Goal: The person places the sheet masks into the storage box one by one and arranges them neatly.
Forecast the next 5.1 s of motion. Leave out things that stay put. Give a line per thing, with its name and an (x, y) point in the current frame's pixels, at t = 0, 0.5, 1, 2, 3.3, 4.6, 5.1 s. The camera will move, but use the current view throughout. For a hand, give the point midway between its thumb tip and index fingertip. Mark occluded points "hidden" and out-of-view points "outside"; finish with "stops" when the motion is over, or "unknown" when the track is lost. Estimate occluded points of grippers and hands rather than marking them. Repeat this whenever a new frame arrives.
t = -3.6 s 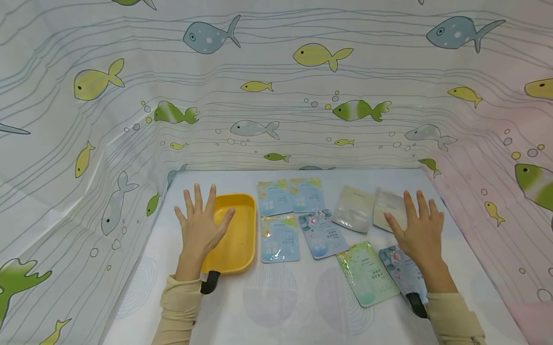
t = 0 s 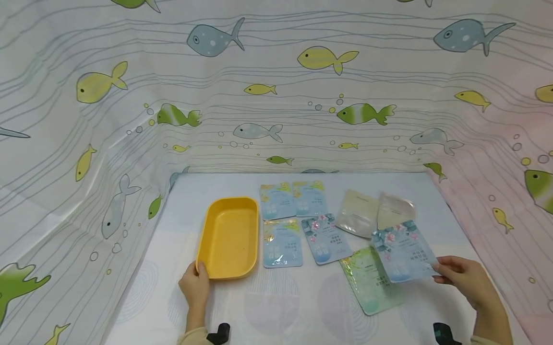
blue floral sheet mask packet: (404, 251) (350, 227) (313, 222) (269, 227) (237, 237) (226, 248) (226, 249)
right hand: (432, 266) (368, 243) (328, 235) (283, 235) (241, 242) (235, 262) (234, 263)

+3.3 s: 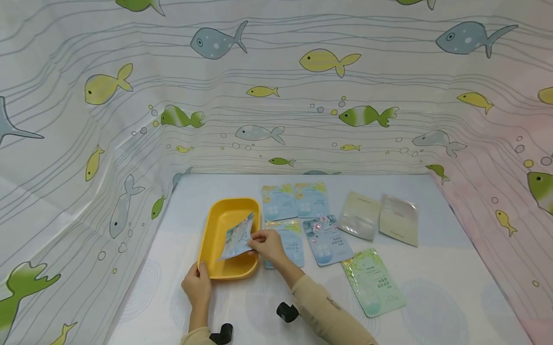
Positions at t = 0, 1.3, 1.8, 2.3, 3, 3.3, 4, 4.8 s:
blue floral sheet mask packet: (239, 238) (228, 249) stops
right hand: (243, 242) (237, 262) (236, 263) (233, 262) (252, 254) (265, 255) (308, 257) (364, 271)

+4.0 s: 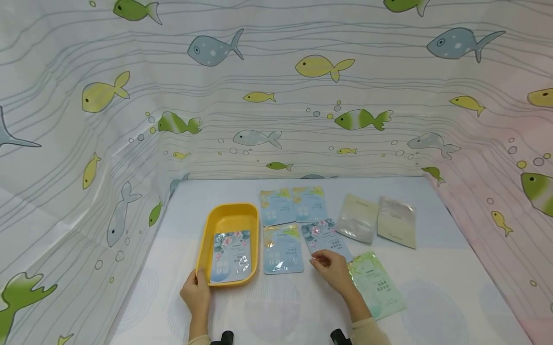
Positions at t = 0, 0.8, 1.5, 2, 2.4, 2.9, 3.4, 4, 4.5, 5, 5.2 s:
green sheet mask packet: (375, 285) (375, 285) (375, 285) (375, 285) (371, 285) (370, 285) (373, 280) (377, 271) (373, 261) (360, 251) (352, 246)
right hand: (307, 261) (364, 274) (396, 286) (394, 294) (394, 300) (395, 299) (402, 296) (404, 287) (401, 277) (386, 265) (379, 260)

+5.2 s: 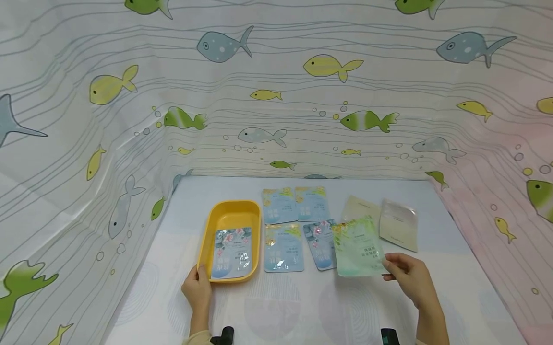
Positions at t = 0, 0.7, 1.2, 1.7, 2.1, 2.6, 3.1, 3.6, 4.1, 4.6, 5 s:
green sheet mask packet: (358, 247) (337, 241) (321, 237) (302, 238) (283, 244) (263, 246) (250, 243) (245, 243) (239, 248) (232, 252) (232, 253)
right hand: (381, 262) (358, 251) (342, 247) (320, 246) (300, 249) (277, 250) (263, 248) (253, 249) (247, 254) (242, 259) (242, 260)

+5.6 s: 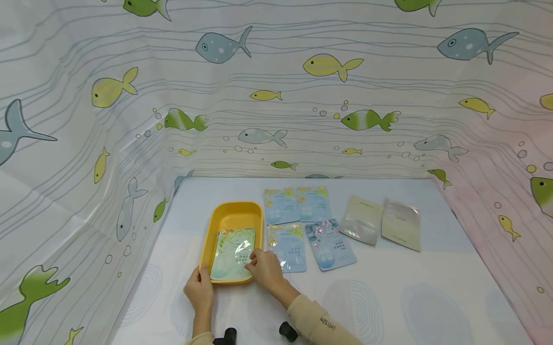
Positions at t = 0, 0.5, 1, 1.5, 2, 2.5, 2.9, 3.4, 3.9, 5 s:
blue floral sheet mask packet: (330, 244) (330, 244) (330, 244) (330, 244) (330, 244) (330, 244) (330, 244) (328, 244) (326, 245) (319, 234)
right hand: (243, 265) (255, 257) (271, 258) (295, 259) (331, 248) (344, 247) (346, 249) (345, 254) (342, 261) (336, 247)

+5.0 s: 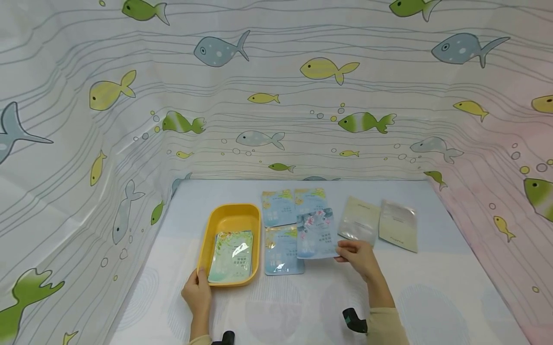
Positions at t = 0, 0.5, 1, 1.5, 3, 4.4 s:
blue floral sheet mask packet: (316, 234) (300, 234) (283, 235) (265, 242) (244, 253) (232, 256)
right hand: (334, 248) (318, 247) (300, 249) (281, 253) (256, 263) (247, 270)

